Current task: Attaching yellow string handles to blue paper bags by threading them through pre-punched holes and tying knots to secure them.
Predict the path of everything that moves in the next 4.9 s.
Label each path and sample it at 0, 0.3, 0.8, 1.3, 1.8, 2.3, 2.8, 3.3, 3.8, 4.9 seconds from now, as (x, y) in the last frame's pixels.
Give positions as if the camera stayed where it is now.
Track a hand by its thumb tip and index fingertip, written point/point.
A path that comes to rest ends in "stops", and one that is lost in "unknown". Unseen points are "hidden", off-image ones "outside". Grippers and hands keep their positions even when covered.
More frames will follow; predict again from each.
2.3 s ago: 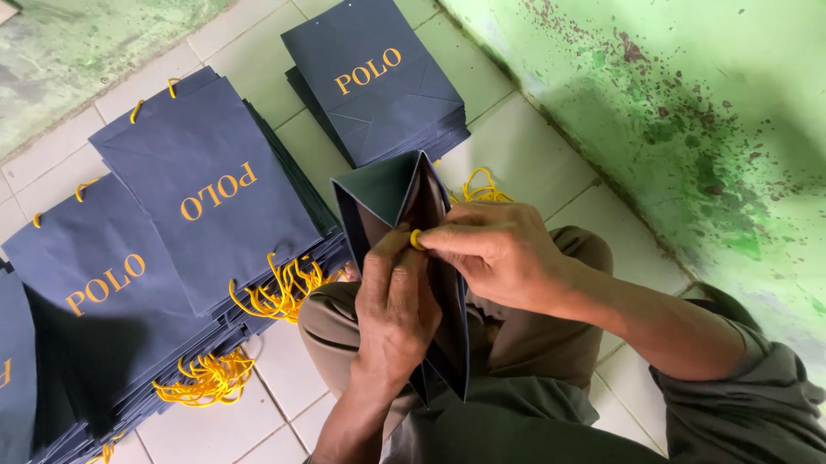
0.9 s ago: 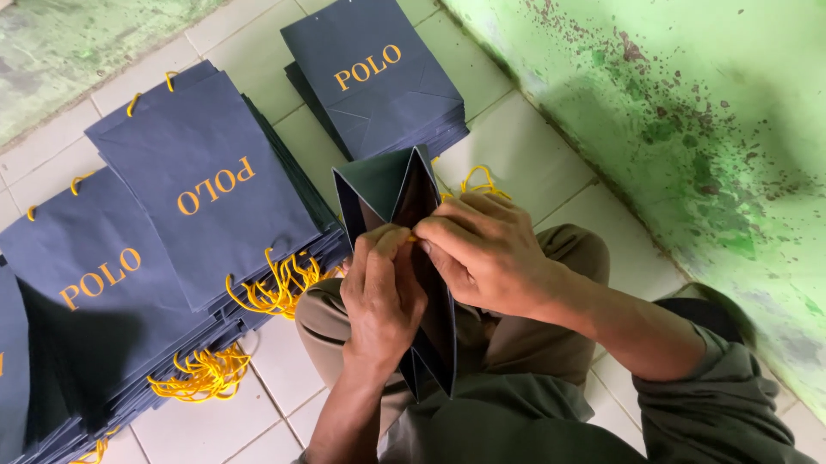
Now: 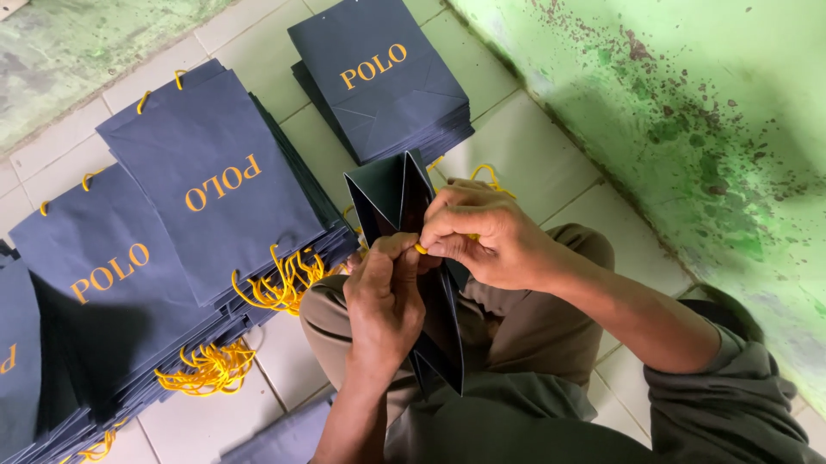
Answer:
left hand: (413, 245)/(427, 246) (408, 252)/(424, 256) (414, 255)/(422, 242) (409, 258)/(415, 248) (423, 259)/(420, 246) (412, 258)/(414, 255) (417, 250)/(422, 252) (425, 247)/(435, 248) stops
right hand: (423, 243)/(426, 250) (415, 251)/(423, 258) (413, 251)/(420, 257) (413, 251)/(418, 251) (421, 250)/(426, 253) (419, 246)/(422, 255) (428, 248)/(428, 251) (438, 244)/(438, 247) (439, 247)/(447, 250) (435, 258)/(422, 247)

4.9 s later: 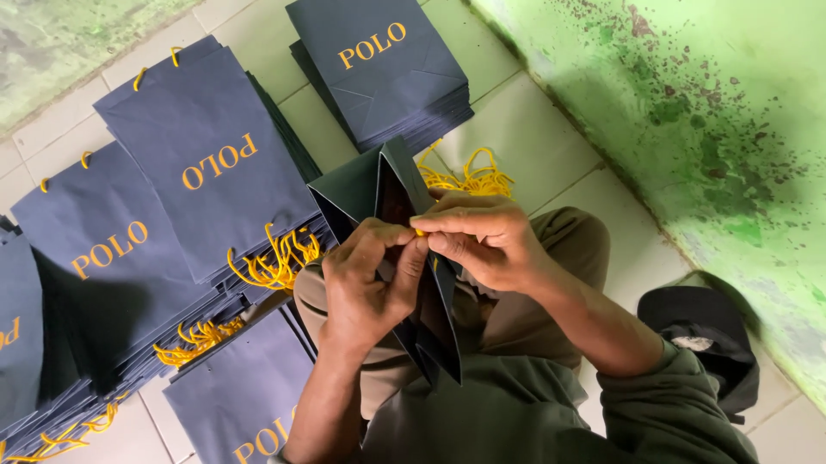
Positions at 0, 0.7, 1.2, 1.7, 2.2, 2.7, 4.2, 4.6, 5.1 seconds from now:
blue POLO paper bag: (396, 238) (393, 241) (393, 235) (397, 228) (367, 234) (315, 242) (321, 250) stops
yellow string handle: (419, 232) (406, 241) (409, 247) (413, 236) (375, 221) (387, 222) (359, 216) stops
left hand: (424, 234)/(417, 237) (426, 265)/(395, 222) (419, 248)/(409, 242) (376, 252)/(387, 255) (391, 297)/(391, 287) (299, 285)/(295, 289) (353, 333)/(351, 309) (359, 337)/(357, 311) (370, 334)/(363, 305)
right hand: (431, 240)/(418, 229) (417, 234)/(414, 233) (418, 227)/(425, 246) (429, 220)/(431, 239) (423, 239)/(413, 205) (507, 246)/(503, 232) (358, 294)/(355, 303) (368, 287)/(359, 301) (376, 287)/(373, 301)

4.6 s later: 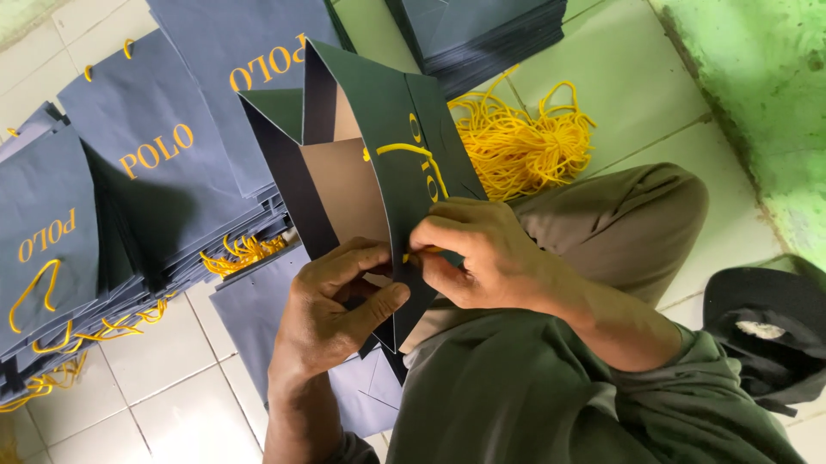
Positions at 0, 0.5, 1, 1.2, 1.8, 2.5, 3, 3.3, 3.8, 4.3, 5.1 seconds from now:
blue POLO paper bag: (372, 191) (366, 196) (365, 194) (361, 192) (366, 192) (378, 202) (391, 192) (399, 196) (409, 167) (410, 184) (428, 226)
yellow string handle: (423, 155) (425, 154) (420, 154) (420, 152) (425, 152) (420, 157) (435, 153) (438, 148) (469, 138) (456, 137) (438, 134)
left hand: (405, 292)/(405, 263) (418, 292)/(413, 260) (418, 276)/(415, 251) (414, 274)/(415, 247) (413, 277)/(416, 253) (408, 263)/(422, 240) (429, 258)/(426, 245) (434, 233)/(440, 236) (436, 234)/(440, 239) (433, 222)/(435, 220) (422, 232)/(430, 227)
right hand: (421, 240)/(409, 255) (430, 243)/(426, 259) (436, 235)/(428, 259) (433, 234)/(429, 247) (422, 244)/(415, 248) (430, 224)/(407, 245) (454, 237)/(431, 220) (463, 227)/(444, 199) (458, 220)/(443, 207) (471, 198)/(464, 189) (479, 219)/(441, 211)

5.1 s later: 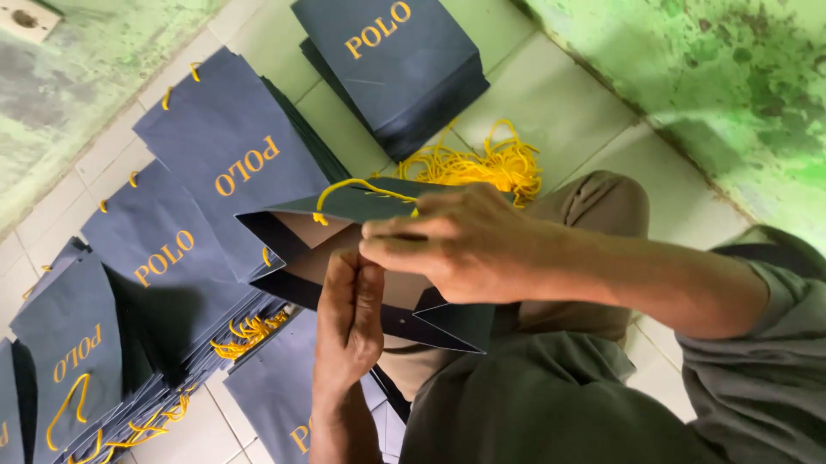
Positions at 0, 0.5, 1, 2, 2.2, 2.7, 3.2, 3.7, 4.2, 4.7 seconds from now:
blue POLO paper bag: (374, 264) (373, 260) (399, 243) (394, 254) (379, 249) (386, 252) stops
yellow string handle: (368, 188) (380, 207) (408, 238) (405, 203) (401, 198) (404, 204) (401, 193) (394, 199) stops
left hand: (375, 271)/(382, 265) (405, 297)/(399, 281) (386, 249)/(384, 253) (412, 252)/(416, 251) (409, 252)/(412, 254) (409, 252)/(406, 248) (394, 235)/(400, 235) (415, 249)/(410, 238) (410, 245)/(407, 239) (403, 251)/(405, 253)
right hand: (414, 249)/(377, 248) (405, 278)/(393, 275) (441, 227)/(444, 236) (420, 244)/(415, 247) (417, 239)/(410, 250) (417, 246)/(411, 240) (409, 232)/(408, 237) (416, 249)/(411, 245) (417, 249)/(411, 246) (416, 256)/(417, 249)

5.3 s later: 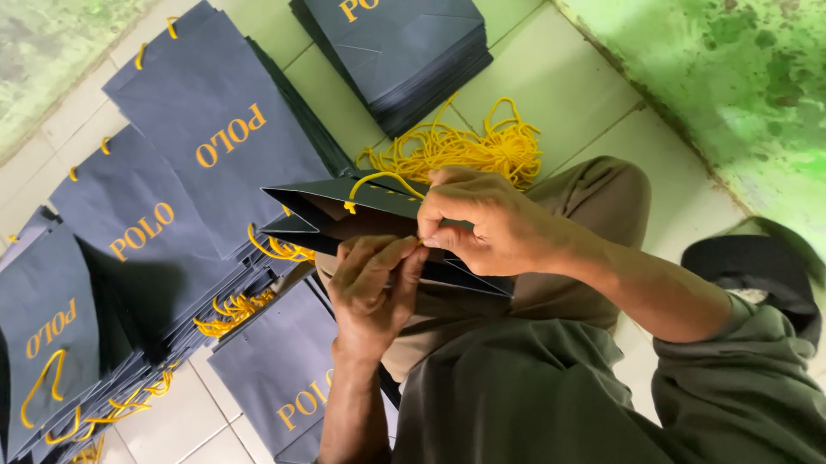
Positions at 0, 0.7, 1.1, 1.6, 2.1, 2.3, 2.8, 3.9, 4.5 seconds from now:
blue POLO paper bag: (385, 232) (390, 245) (385, 247) (379, 245) (381, 240) (382, 249) (381, 256) (388, 233) (320, 132)
yellow string handle: (395, 179) (398, 193) (388, 200) (379, 197) (387, 195) (376, 208) (399, 220) (411, 152) (249, 111)
left hand: (425, 247)/(416, 242) (411, 271)/(407, 257) (395, 251)/(396, 247) (395, 236)/(397, 243) (383, 248)/(383, 257) (370, 275)/(380, 275) (454, 301)/(380, 238) (335, 252)/(344, 247) (277, 202)/(270, 213)
right hand: (418, 234)/(428, 237) (429, 240)/(430, 235) (416, 249)/(408, 249) (408, 229)/(384, 229) (413, 240)/(402, 257) (418, 240)/(396, 245) (426, 265)/(417, 268) (473, 147)/(470, 143) (500, 178)/(493, 170)

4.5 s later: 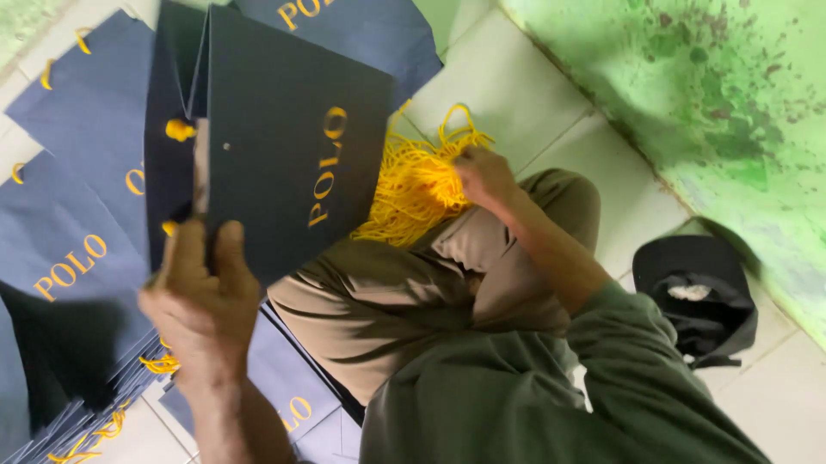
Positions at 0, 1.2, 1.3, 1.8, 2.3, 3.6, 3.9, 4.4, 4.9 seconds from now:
blue POLO paper bag: (265, 148) (336, 194) (331, 197) (339, 198) (341, 195) (346, 212) (350, 223) (358, 226) (351, 220)
yellow string handle: (178, 131) (279, 202) (270, 198) (301, 201) (287, 195) (291, 236) (303, 258) (319, 265) (311, 257)
yellow string handle: hidden (421, 214) (401, 231) (377, 254) (390, 270) (372, 250) (376, 265) (424, 261) (419, 264)
left hand: (223, 229)/(217, 241) (345, 276)/(352, 251) (368, 284)/(357, 255) (402, 282)/(386, 278) (391, 282)/(379, 281) (361, 290)/(353, 256) (379, 303)/(371, 271) (403, 307)/(382, 266) (384, 286)/(389, 255)
right hand: (464, 172)/(457, 164) (422, 196)/(413, 174) (409, 218)/(403, 194) (388, 246)/(389, 222) (412, 245)/(390, 229) (378, 252)/(367, 247) (383, 264)/(379, 258) (398, 261)/(384, 247) (398, 261)/(398, 258)

